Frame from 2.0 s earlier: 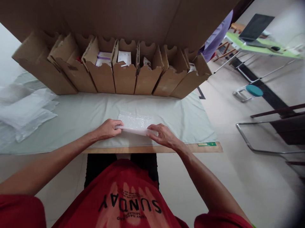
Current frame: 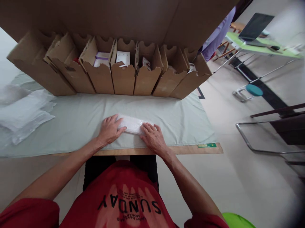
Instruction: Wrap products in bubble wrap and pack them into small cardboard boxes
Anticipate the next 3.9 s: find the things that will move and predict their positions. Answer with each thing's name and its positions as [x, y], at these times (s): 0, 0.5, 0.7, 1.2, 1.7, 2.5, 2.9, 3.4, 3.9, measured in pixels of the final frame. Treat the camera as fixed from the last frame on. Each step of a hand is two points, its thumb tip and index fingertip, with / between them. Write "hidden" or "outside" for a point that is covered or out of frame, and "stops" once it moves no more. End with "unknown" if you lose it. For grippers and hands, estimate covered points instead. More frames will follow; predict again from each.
folded bubble wrap sheet: [132, 125] [131, 127] [133, 128] [136, 130] [137, 128] [138, 137] [139, 143] [134, 151] [139, 133]
left hand: [124, 126]/[123, 119] [121, 126]/[117, 118] [122, 132]/[118, 128] [130, 129]/[126, 128] [134, 126]/[133, 123] [136, 136]/[136, 134] [135, 139]/[136, 136] [125, 136]/[131, 130] [134, 134]/[128, 120]
right hand: [141, 134]/[140, 127] [145, 128]/[141, 126] [146, 125]/[142, 125] [138, 129]/[141, 121] [141, 129]/[140, 122] [141, 131]/[140, 128] [142, 138]/[140, 133] [147, 143]/[135, 144] [141, 137]/[140, 129]

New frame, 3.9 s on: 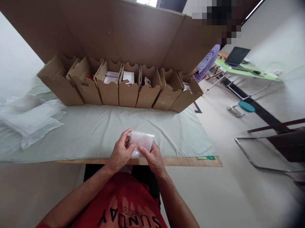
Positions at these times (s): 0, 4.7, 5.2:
folded bubble wrap sheet: [141, 142] [144, 77] [145, 77]
left hand: [136, 143]/[131, 130] [132, 136]/[135, 136] [132, 135]/[135, 135]
right hand: [143, 145]/[142, 139] [143, 83]/[144, 81] unknown

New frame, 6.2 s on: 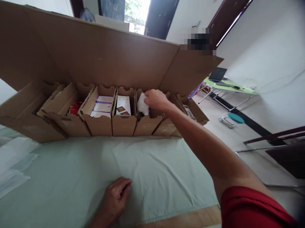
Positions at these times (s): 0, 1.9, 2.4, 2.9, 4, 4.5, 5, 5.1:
folded bubble wrap sheet: [142, 104] hidden [148, 112] [156, 117] [146, 111] [147, 112] [169, 172] [169, 172]
left hand: [129, 185]/[133, 184] [127, 187]/[132, 186] [127, 187]/[132, 187] [120, 202]/[125, 198] [126, 195]/[131, 193] [125, 198]/[131, 195] stops

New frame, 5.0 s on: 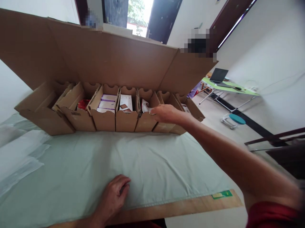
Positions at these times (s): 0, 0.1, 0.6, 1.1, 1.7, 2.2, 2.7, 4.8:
cardboard box with red-and-white packets: [147, 115] [147, 116] [148, 131] [149, 147] [158, 153] [157, 152] [157, 152] [144, 154]
cardboard box with white-and-brown carton: [127, 110] [127, 110] [125, 123] [120, 133] [129, 119] [132, 118] [128, 112] [129, 113]
left hand: [127, 184]/[131, 183] [127, 185]/[132, 184] [122, 193]/[127, 187] [123, 159]/[99, 140] [129, 138]/[111, 130] [130, 129]/[131, 122] [128, 119]/[127, 115] [123, 183]/[112, 148]

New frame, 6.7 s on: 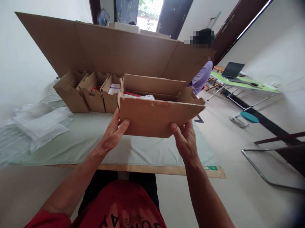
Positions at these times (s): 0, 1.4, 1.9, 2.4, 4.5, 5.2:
folded bubble wrap sheet: [142, 98] [142, 98] [142, 98] [142, 98] [152, 78] [147, 88]
cardboard box with red-and-white packets: [155, 109] [151, 132] [157, 114] [154, 106] [152, 98] [151, 99]
left hand: [126, 119]/[125, 104] [141, 151]/[137, 141] [150, 132]/[142, 118] [144, 122]/[141, 114] [146, 121]/[146, 112] [146, 120]/[147, 114]

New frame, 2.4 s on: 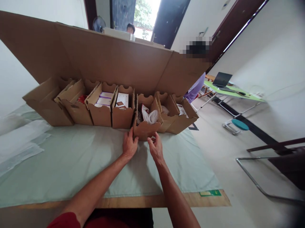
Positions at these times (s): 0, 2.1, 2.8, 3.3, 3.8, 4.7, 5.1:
folded bubble wrap sheet: [152, 117] [147, 91] [140, 101] [138, 98] [140, 100] [142, 103] [142, 103]
cardboard box with red-and-white packets: [147, 119] [146, 108] [145, 110] [144, 110] [145, 110] [147, 111] [142, 108]
left hand: [136, 136]/[133, 126] [139, 134]/[139, 124] [139, 133]/[140, 126] [139, 133]/[142, 128] [139, 134]/[142, 128] [142, 131]/[137, 118] [139, 144]/[139, 131]
right hand: [147, 137]/[151, 129] [149, 90]/[149, 93] [136, 102]/[139, 102] [139, 103]/[139, 105] [140, 104]/[141, 105] [153, 112]/[151, 113] [144, 106]/[142, 105]

